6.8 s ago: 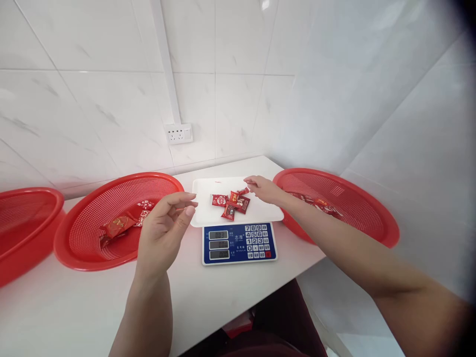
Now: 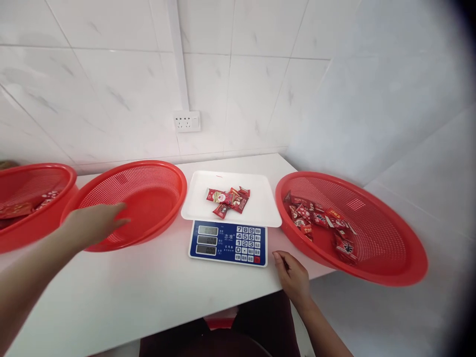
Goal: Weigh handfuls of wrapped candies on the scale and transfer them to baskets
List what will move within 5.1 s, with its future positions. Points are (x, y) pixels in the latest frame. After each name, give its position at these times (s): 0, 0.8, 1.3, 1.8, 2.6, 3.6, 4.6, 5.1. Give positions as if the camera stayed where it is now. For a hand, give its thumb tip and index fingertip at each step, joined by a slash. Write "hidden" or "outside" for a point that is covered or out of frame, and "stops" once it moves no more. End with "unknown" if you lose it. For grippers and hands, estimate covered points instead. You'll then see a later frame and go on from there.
red candy with white ends: (211, 195) (204, 195) (145, 214) stops
candy with cartoon face wrapper: (219, 197) (219, 197) (214, 196) (193, 197) (106, 203) stops
square dark red candy: (237, 203) (237, 203) (237, 203) (237, 203) (237, 203) (244, 194) hidden hidden
left hand: (141, 204)/(139, 204) (203, 200)/(209, 183) (211, 197)/(216, 187) (195, 188)/(193, 177) (220, 197)/(219, 191) (243, 202)/(243, 187) (223, 188)/(226, 184) unknown

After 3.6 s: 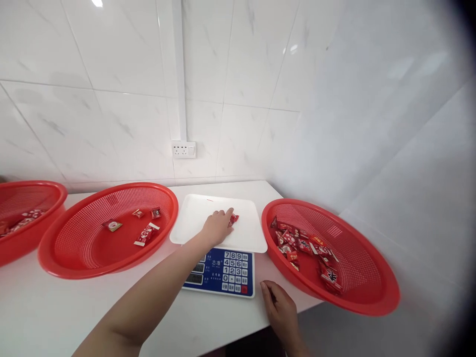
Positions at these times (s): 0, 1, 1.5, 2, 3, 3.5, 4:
small red and white candy: hidden hidden hidden hidden hidden (226, 204) (220, 214)
left hand: (231, 227)/(233, 211) (213, 212)/(217, 209) unknown
right hand: (264, 284)/(260, 286) (263, 286)/(260, 287) (265, 283)/(260, 286) (308, 255)/(305, 244) (321, 228)/(318, 223) (237, 211)/(237, 209) (241, 202)/(241, 199)

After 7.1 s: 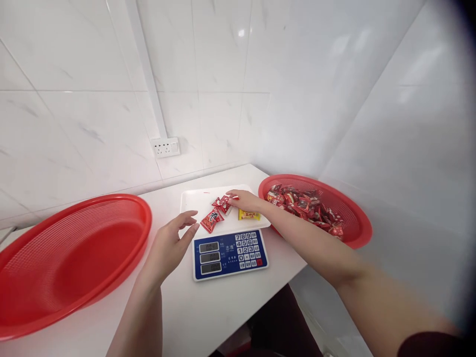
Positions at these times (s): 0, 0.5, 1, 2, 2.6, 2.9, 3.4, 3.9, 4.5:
small red and gold candy: hidden (247, 201) (227, 211) (227, 211) (227, 211) (227, 211) hidden hidden hidden
flat plain red packet: hidden hidden hidden hidden (286, 196) (291, 193) (229, 208) (230, 218) (230, 218)
red candy bar with checkered ends: hidden hidden hidden hidden (294, 189) (300, 185) (238, 198) (281, 217) (278, 221)
left hand: (197, 224)/(196, 214) (191, 222)/(190, 211) (191, 222)/(190, 211) (195, 222)/(191, 213) (191, 220)/(187, 212) (194, 221)/(191, 213) (198, 221)/(195, 213) (181, 218)/(181, 210) (178, 220)/(177, 211)
right hand: (229, 200)/(225, 194) (237, 203)/(236, 202) (245, 214)/(241, 203) unknown

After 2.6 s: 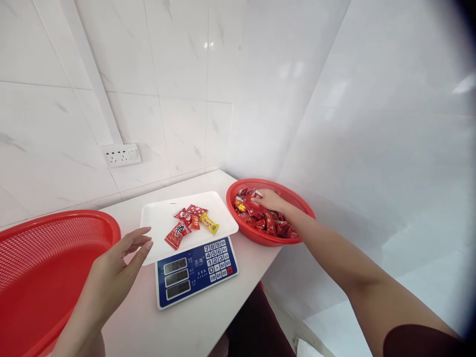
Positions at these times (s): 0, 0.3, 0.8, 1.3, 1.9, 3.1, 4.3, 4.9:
flat plain red packet: (251, 200) (254, 198) (196, 219) (199, 230) stops
red candy bar with checkered ends: (258, 193) (262, 189) (206, 207) (247, 222) (244, 227) (204, 264) (198, 218) (198, 218)
left hand: (149, 242)/(146, 231) (152, 243)/(151, 232) (157, 242)/(155, 231) (133, 243)/(134, 232) (128, 247)/(129, 235) (190, 265)/(175, 287) (114, 257)/(130, 260) (116, 254)/(130, 258)
right hand: (252, 198)/(253, 201) (253, 190)/(254, 194) (196, 211)/(199, 213) (238, 222)/(236, 215) (240, 227)/(237, 224) (210, 264)/(209, 252) (234, 257)/(238, 271) (238, 248)/(234, 253)

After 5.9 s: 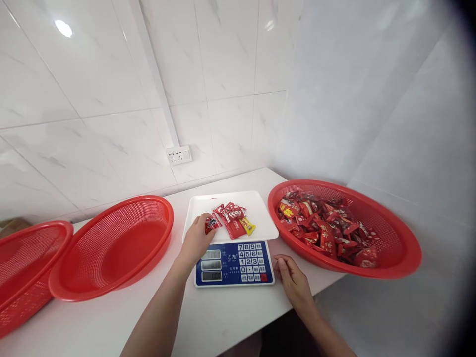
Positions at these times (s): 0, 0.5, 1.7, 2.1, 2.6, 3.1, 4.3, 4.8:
red candy packet with black lettering: (210, 224) (124, 247) stops
yellow wrapped candy: (247, 225) (247, 225) (247, 225) (247, 225) (247, 225) (247, 225) (241, 216) (235, 212)
flat plain red packet: (234, 228) (234, 228) (227, 216) (139, 247) stops
red candy bar with checkered ends: (234, 214) (234, 214) (227, 214) (194, 228) (144, 251) stops
left hand: (211, 227)/(210, 216) (206, 218)/(205, 212) (217, 219)/(225, 216) (157, 216)/(158, 208) (225, 222)/(223, 220) (219, 216)/(219, 209) (235, 221)/(244, 210) (231, 216)/(236, 206)

